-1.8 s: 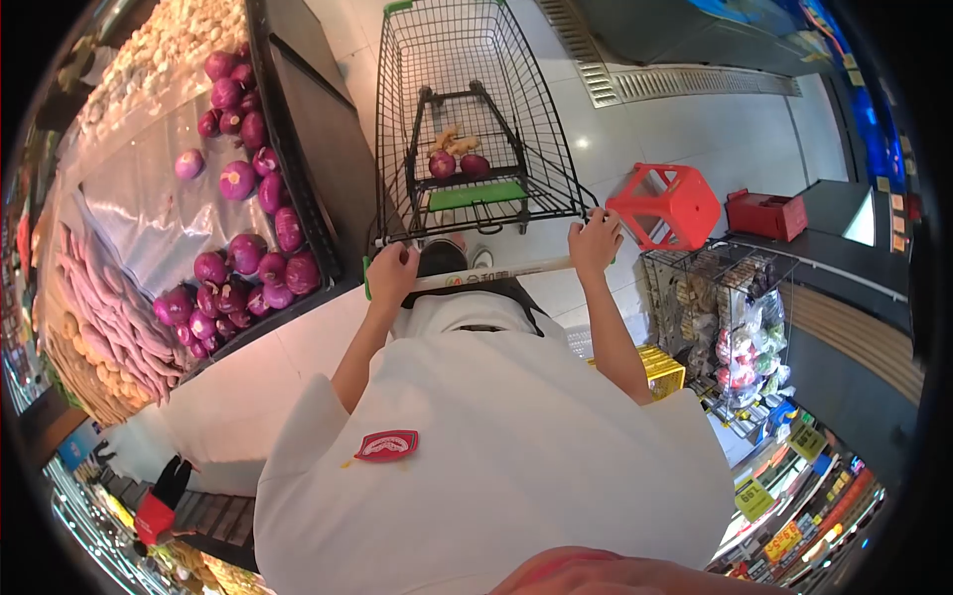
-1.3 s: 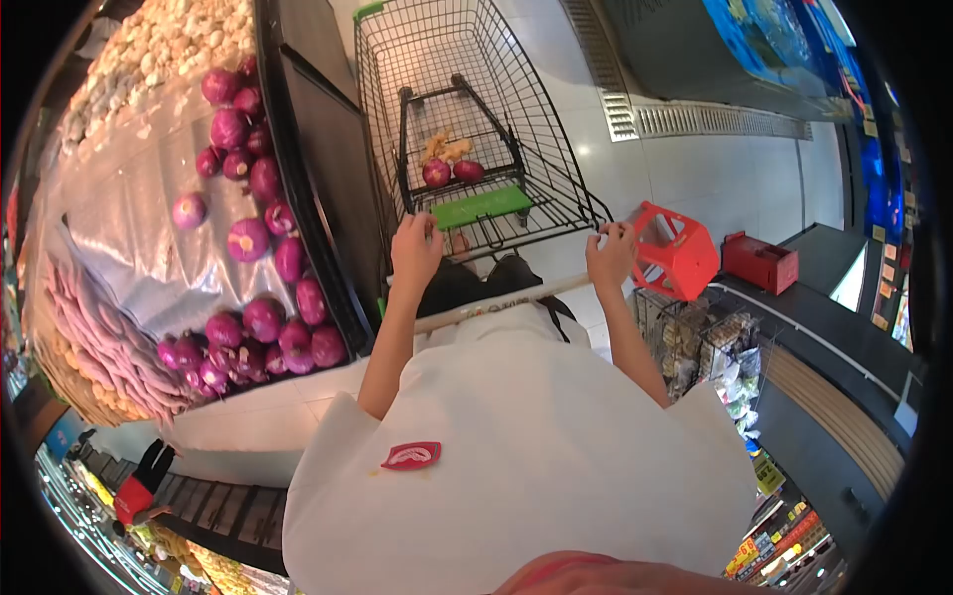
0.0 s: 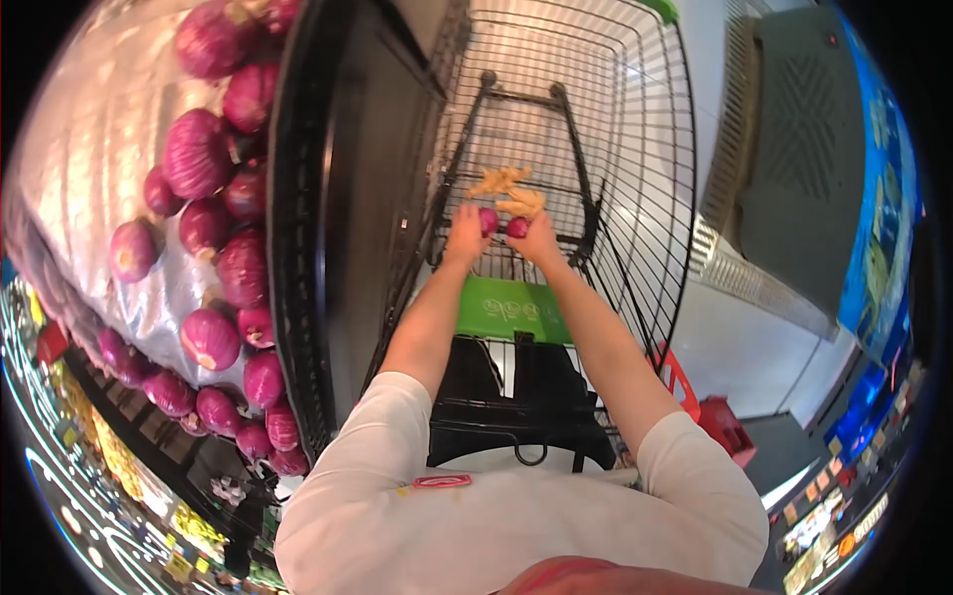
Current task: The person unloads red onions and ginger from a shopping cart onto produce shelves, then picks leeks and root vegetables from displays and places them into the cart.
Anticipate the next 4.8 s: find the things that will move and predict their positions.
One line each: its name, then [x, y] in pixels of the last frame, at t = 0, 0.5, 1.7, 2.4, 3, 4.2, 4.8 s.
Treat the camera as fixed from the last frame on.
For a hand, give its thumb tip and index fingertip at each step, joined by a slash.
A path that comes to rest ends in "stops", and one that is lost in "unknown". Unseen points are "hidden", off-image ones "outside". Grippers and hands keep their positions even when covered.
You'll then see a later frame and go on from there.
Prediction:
black wire shopping cart with green trim: [543, 201] [543, 201] [543, 201] [543, 201] [533, 223] [637, 91] outside
red onion: [485, 222] [491, 221] [225, 379] [218, 398] [218, 398] [218, 398] hidden
dark red onion: [518, 228] [576, 236] [186, 297] [168, 282] [153, 309] stops
left hand: [487, 234]/[476, 208] [496, 261]/[466, 221] [228, 438]/[186, 419] [263, 497]/[231, 492] [426, 465]/[420, 453] [518, 247]/[492, 250] [569, 13]/[535, 20]
right hand: [507, 239]/[533, 216] [551, 265]/[581, 245] [153, 442]/[128, 397] [134, 334]/[140, 277] [477, 454]/[489, 438] [726, 321]/[725, 331] [767, 151]/[772, 167]

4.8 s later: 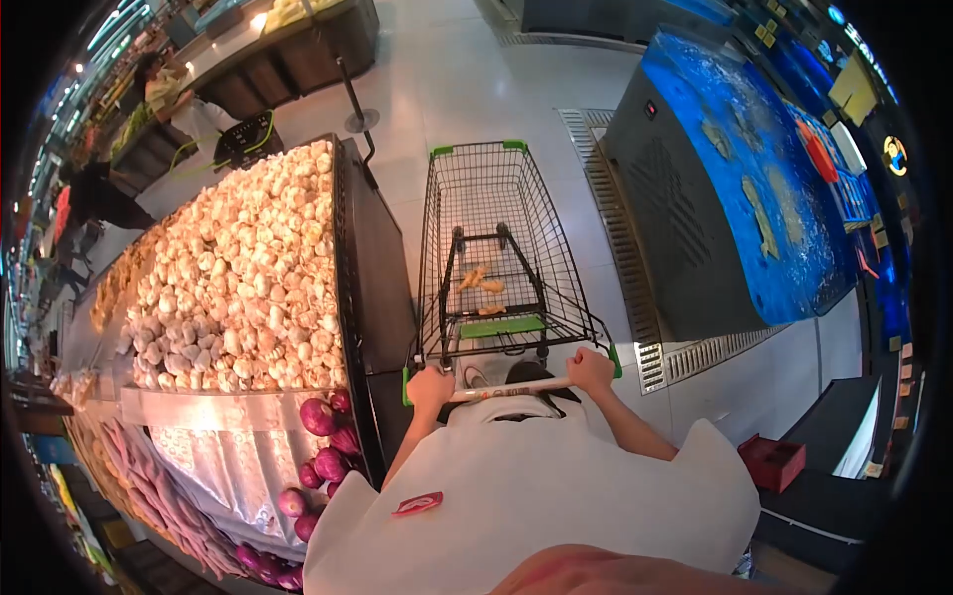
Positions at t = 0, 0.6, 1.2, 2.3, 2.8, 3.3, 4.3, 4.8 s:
black wire shopping cart with green trim: [494, 268] [475, 179] [439, 125] [376, 115] [341, 130] [310, 152] [258, 180] [240, 199]
left hand: [447, 374]/[438, 376] [437, 250]/[425, 263] [439, 166]/[430, 184] [411, 106]/[411, 122] [382, 92]/[386, 98] [338, 102]/[343, 104] [255, 138]/[258, 142] [224, 152]/[227, 156]
right hand: [573, 360]/[581, 365] [554, 225]/[560, 231] [521, 125]/[528, 129] [444, 56]/[450, 56] [391, 50]/[396, 49] [345, 65]/[349, 63] [263, 93]/[267, 89] [241, 117]/[243, 116]

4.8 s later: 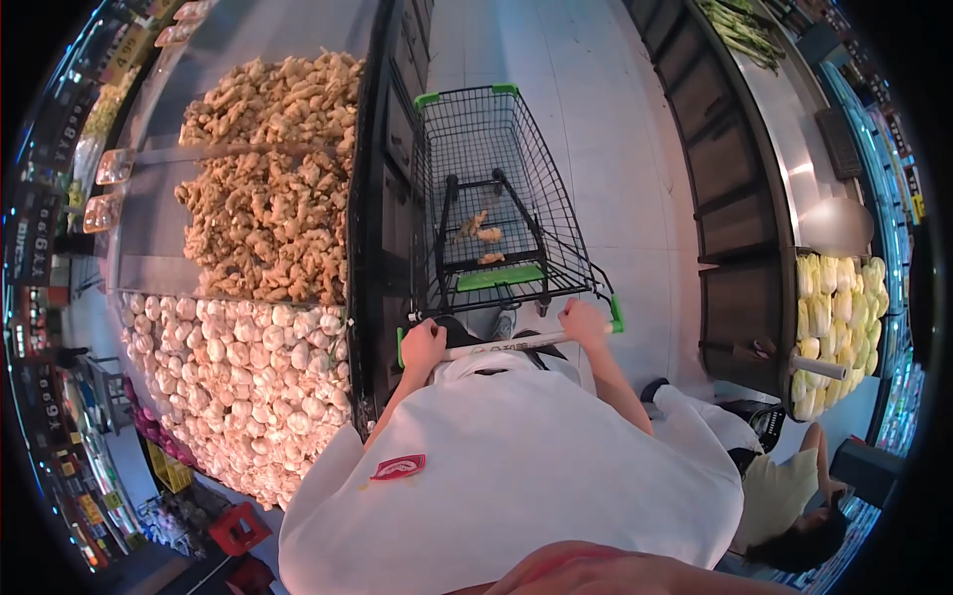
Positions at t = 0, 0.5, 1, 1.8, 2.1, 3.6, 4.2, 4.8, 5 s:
black wire shopping cart with green trim: [488, 216] [470, 134] [332, 5] stops
long branched ginger root: [472, 225] [472, 225] [472, 225] [472, 225] [470, 157] [404, 144] [322, 160] [301, 176] [306, 156]
knobby ginger root: [490, 234] [490, 234] [490, 234] [490, 234] [490, 234] [404, 119] [327, 136] [307, 148] [310, 130]
small ginger root: [491, 257] [491, 257] [491, 257] [479, 171] [477, 171] [410, 105] [308, 104] [305, 118] [299, 110]
left hand: [442, 328]/[436, 332] [453, 195]/[452, 196] [447, 203]/[443, 201] [469, 160]/[467, 146] [465, 161]/[465, 150] [388, 120]/[407, 120] [308, 143]/[321, 135] [284, 165]/[295, 152] [291, 144]/[302, 134]
right hand: [563, 315]/[569, 313] [531, 216]/[540, 218] [483, 191]/[488, 189] [482, 185]/[484, 178] [483, 182]/[486, 180] [419, 129]/[425, 126] [330, 116]/[339, 126] [330, 135]/[316, 128] [317, 121]/[321, 119]

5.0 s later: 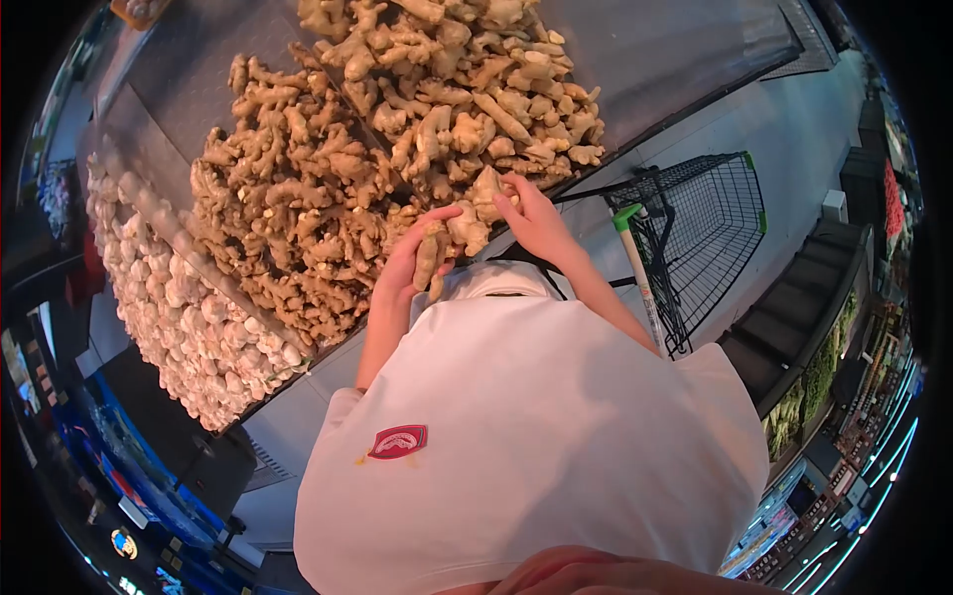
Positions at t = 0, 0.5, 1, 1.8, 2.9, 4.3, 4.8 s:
black wire shopping cart with green trim: [692, 245] [692, 245] [692, 245] [692, 245] [692, 245] [743, 231] [770, 225]
long branched ginger root: [429, 256] [456, 219] [464, 206] [453, 141] [418, 99] hidden hidden
knobby ginger root: [468, 229] [481, 198] [477, 192] [477, 145] outside hidden hidden
small ginger root: [488, 192] [550, 123] [505, 60] [504, 58] hidden hidden hidden
left hand: [429, 220]/[457, 211] [438, 184]/[466, 183] [458, 175]/[465, 168] [453, 146]/[440, 112] [429, 118]/[436, 109] [650, 229]/[641, 223] [693, 221]/[685, 216]
right hand: [492, 208]/[502, 183] [540, 140]/[540, 129] [498, 90]/[512, 59] [481, 154]/[480, 125] outside [677, 284]/[671, 293] [697, 273]/[693, 277]

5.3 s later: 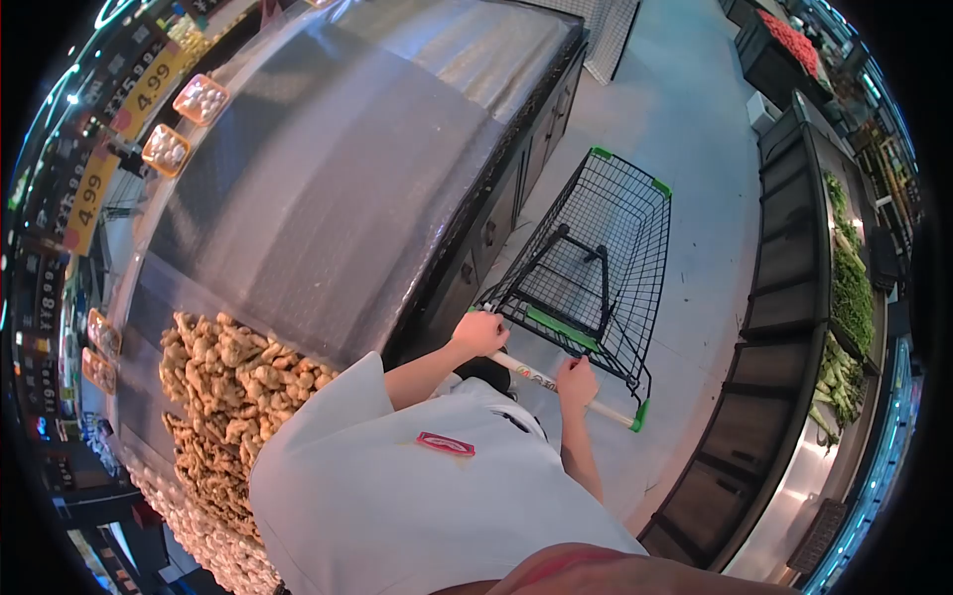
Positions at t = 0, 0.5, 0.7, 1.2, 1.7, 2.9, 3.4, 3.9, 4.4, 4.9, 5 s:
black wire shopping cart with green trim: [588, 275] [626, 196] [641, 179] [672, 137] [686, 90] [662, 34] [647, 19] [620, 8] outside outside outside
left hand: [506, 332]/[497, 332] [544, 263]/[534, 264] [561, 241]/[552, 243] [593, 189]/[585, 191] [628, 134]/[622, 137] [653, 84]/[647, 89] [653, 55]/[652, 61] [637, 44]/[635, 50] [614, 29]/[617, 36] [591, 19]/[593, 24] [585, 15]/[586, 19]
right hand: [573, 360]/[577, 364] [619, 307]/[622, 313] [648, 309]/[649, 312] [677, 246]/[681, 248] [700, 174]/[704, 178] [696, 78]/[699, 79] [679, 56]/[682, 57] [657, 37]/[659, 37] [636, 22]/[639, 22] [608, 10]/[612, 9] [602, 7]/[605, 7]

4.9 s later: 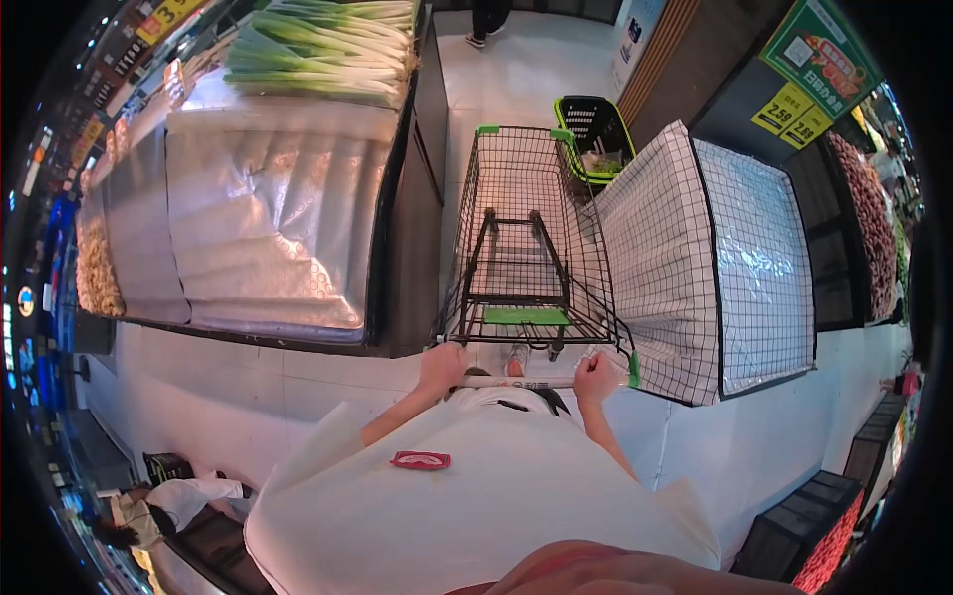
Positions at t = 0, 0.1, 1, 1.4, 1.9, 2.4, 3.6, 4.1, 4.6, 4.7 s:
black wire shopping cart with green trim: [529, 250] [528, 235] [499, 112] [488, 78] [479, 55] [473, 29] [445, 7] stops
leek: [320, 59] [320, 59] [320, 59] [320, 59] [320, 59] [320, 59] [330, 42] [349, 23] [385, 15] [385, 20]
left hand: [461, 349]/[459, 354] [462, 332]/[460, 336] [446, 190]/[443, 196] [449, 137]/[447, 143] [450, 100]/[448, 102] [452, 78]/[452, 80] [331, 21]/[323, 27] outside/[351, 5] [385, 7]/[384, 9] [385, 9]/[379, 13]
right hand: [589, 358]/[592, 367] [591, 339]/[594, 348] [561, 191]/[567, 196] [556, 142]/[561, 145] [535, 106]/[541, 110] [481, 81]/[485, 88] [419, 35]/[420, 39] [395, 18]/[395, 17] [414, 16]/[421, 17] [411, 22]/[418, 26]

